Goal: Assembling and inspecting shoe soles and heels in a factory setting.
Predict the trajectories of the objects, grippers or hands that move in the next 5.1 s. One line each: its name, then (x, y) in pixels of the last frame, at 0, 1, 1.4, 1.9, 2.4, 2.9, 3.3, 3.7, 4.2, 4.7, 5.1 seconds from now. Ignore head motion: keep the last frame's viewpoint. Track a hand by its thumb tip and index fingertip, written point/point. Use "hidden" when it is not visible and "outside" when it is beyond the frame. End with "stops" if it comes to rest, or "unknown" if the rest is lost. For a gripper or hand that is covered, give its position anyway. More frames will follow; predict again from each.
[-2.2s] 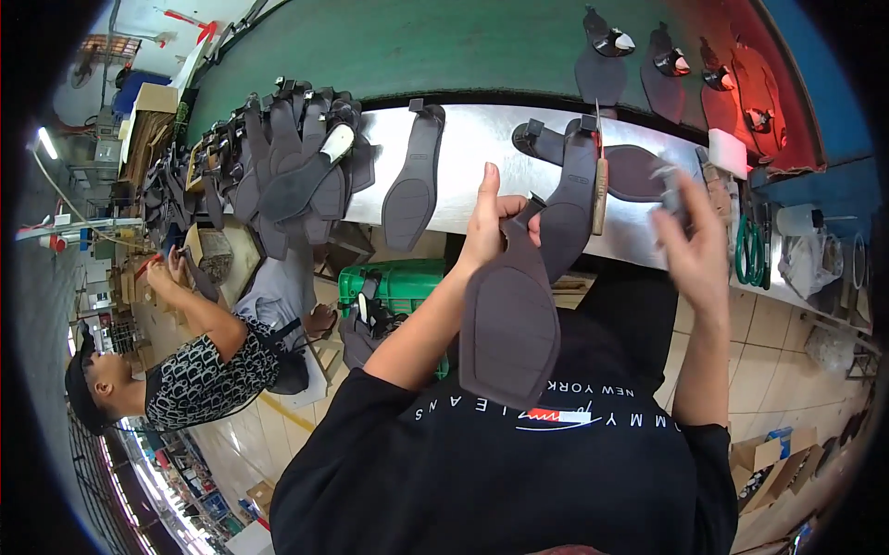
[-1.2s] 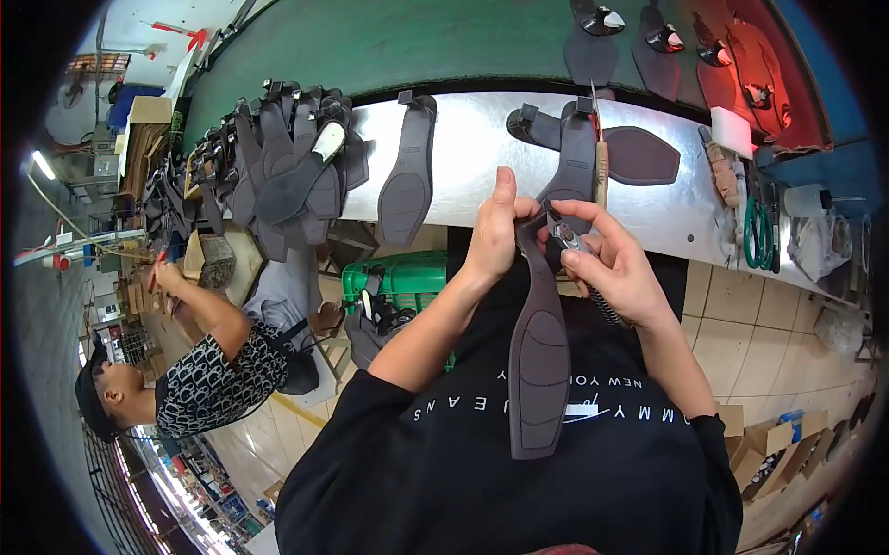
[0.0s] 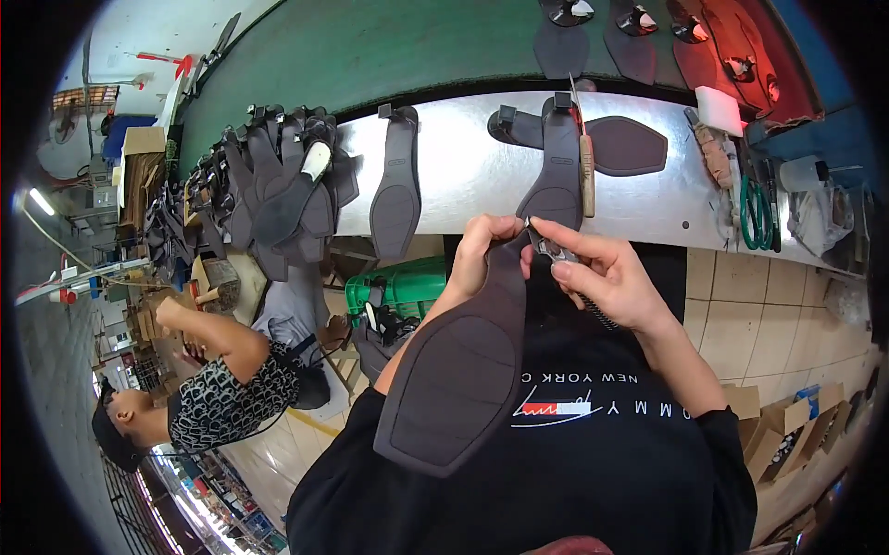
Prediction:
dark heeled shoe sole: (465, 354) (462, 345) (439, 297) (424, 251) (415, 187) stops
dark heeled shoe sole: (557, 166) (557, 166) (557, 166) (557, 166) (557, 166) (567, 194) (503, 285) (464, 295) (419, 230) (461, 290) (496, 323)
silver and black utility knife: (568, 266) (547, 253) (595, 187) (680, 139) (698, 172) (698, 172) (698, 172) (698, 172) (685, 144) (607, 221) (574, 250)
wooden-handled awl: (586, 153) (586, 153) (586, 153) (586, 153) (586, 153) (621, 148) (601, 219) (613, 127) (600, 173) stops
left hand: (504, 216)/(526, 255) (499, 223)/(522, 233) (492, 217)/(516, 239) (476, 170)/(502, 194) (416, 119)/(439, 89) (570, 115)/(565, 94) (551, 163)/(558, 144) (542, 171)/(560, 154) (475, 159)/(534, 192) (509, 181)/(540, 204) (508, 198)/(538, 220)
right hand: (558, 272)/(537, 229) (556, 265)/(536, 223) (609, 196)/(597, 147) (677, 133)/(698, 96) (593, 133)/(600, 115) (620, 133)/(607, 99) (596, 185)/(567, 158) (619, 153)/(610, 122) (686, 154)/(697, 119) (602, 238)/(586, 197) (562, 248)/(551, 199)

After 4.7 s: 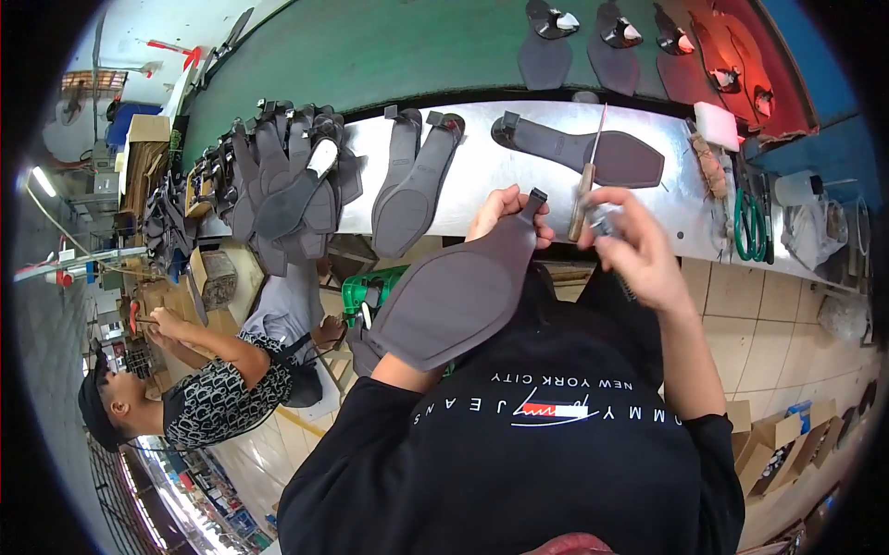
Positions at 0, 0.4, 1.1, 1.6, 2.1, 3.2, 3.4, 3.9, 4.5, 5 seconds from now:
dark heeled shoe sole: (461, 289) (497, 320) (507, 332) (496, 327) (509, 332) (471, 326) (473, 328) (471, 311) (447, 212) (459, 262)
silver and black utility knife: (606, 226) (572, 253) (575, 257) (575, 258) (574, 257) (580, 260) (577, 261) (583, 247) (622, 212) (675, 146)
left hand: (511, 187)/(540, 210) (509, 202)/(538, 225) (505, 208)/(538, 227) (505, 205)/(539, 229) (516, 216)/(538, 232) (515, 225)/(543, 242) (510, 224)/(540, 236) (510, 215)/(539, 229) (506, 191)/(540, 222) (482, 177)/(498, 195)
right hand: (600, 243)/(586, 204) (561, 252)/(551, 205) (562, 255)/(552, 215) (562, 256)/(552, 215) (563, 258)/(552, 216) (575, 275)/(555, 227) (568, 273)/(554, 229) (572, 260)/(555, 219) (618, 229)/(615, 179) (667, 142)/(677, 129)

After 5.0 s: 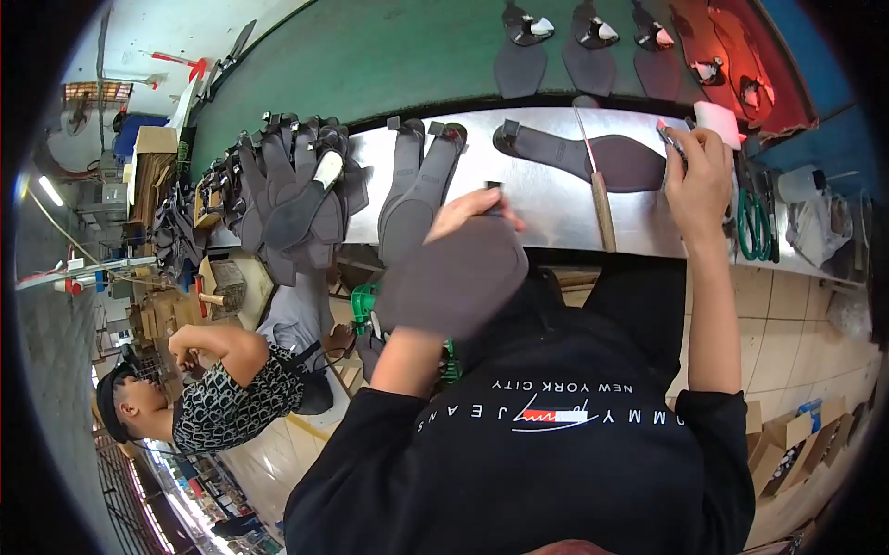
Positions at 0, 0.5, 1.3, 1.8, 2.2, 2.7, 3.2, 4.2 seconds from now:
dark heeled shoe sole: (456, 273) (432, 190) stops
dark heeled shoe sole: (583, 157) (583, 157) (542, 231) (580, 235) (513, 296) (541, 333) (562, 337) (563, 342)
silver and black utility knife: (675, 147) (698, 174) (698, 174) (677, 155) (691, 138) (583, 245) (584, 250) (584, 255)
wooden-handled awl: (599, 190) (594, 141) (620, 153) (627, 184) stops
left hand: (483, 186)/(501, 203) (373, 141)/(364, 105) (505, 142)/(509, 129) (504, 160)/(526, 183) (458, 154)/(535, 219) (480, 169)/(548, 243) (481, 178)/(550, 246) (487, 198)/(549, 249)
right hand: (666, 144)/(676, 130) (605, 178)/(602, 137) (632, 171)/(624, 143) (677, 158)/(690, 131) (691, 156)/(701, 136) (577, 256)/(566, 214) (571, 259)/(565, 218) (572, 262)/(559, 216)

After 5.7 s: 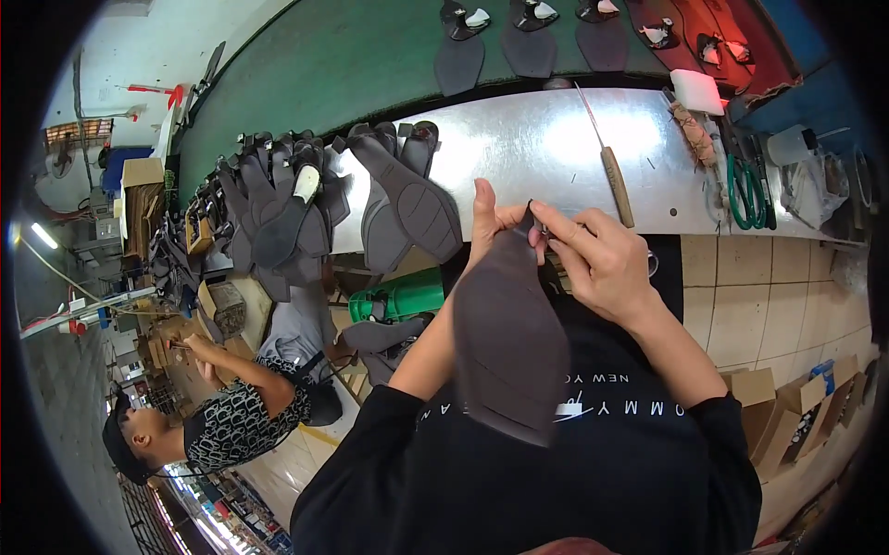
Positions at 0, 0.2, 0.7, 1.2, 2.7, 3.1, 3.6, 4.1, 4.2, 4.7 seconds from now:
dark heeled shoe sole: (508, 330) (488, 309) (441, 263) (542, 292) (221, 222) hidden hidden hidden hidden hidden
silver and black utility knife: (558, 241) (582, 226) (653, 193) (662, 112) (687, 151) stops
dark sole with loose flap and white-based heel: (460, 51) (460, 51) (460, 51) (460, 51) (460, 51) (460, 51) (443, 49) (478, 56) (512, 101) (552, 138)
left hand: (463, 177)/(531, 238) (463, 169)/(531, 230) (463, 169)/(528, 236) (447, 155)/(518, 208) (215, 215)/(211, 211) (274, 114)/(261, 109) (459, 46)/(442, 39) (483, 67)/(465, 46) (512, 110)/(493, 88) (547, 179)/(535, 156)
right hand: (566, 243)/(544, 208) (573, 236)/(546, 205) (649, 173)/(646, 126) (643, 126)/(644, 133) (526, 155)/(516, 151) (546, 156)/(533, 147) (544, 160)/(530, 149) (552, 153)/(555, 112) (544, 149)/(557, 91) (540, 171)/(536, 152)

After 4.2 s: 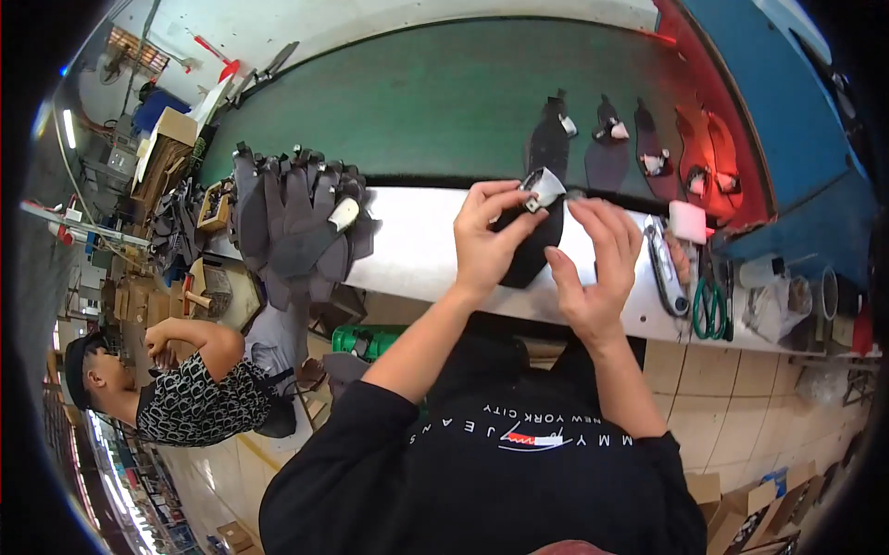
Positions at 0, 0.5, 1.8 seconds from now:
dark sole with loose flap and white-based heel: (539, 208) (562, 244) (532, 319)
left hand: (535, 213)/(526, 191) (548, 274)/(543, 254) (490, 314)/(498, 282)
right hand: (553, 251)/(575, 211) (546, 267)/(547, 252) (545, 349)/(552, 304)

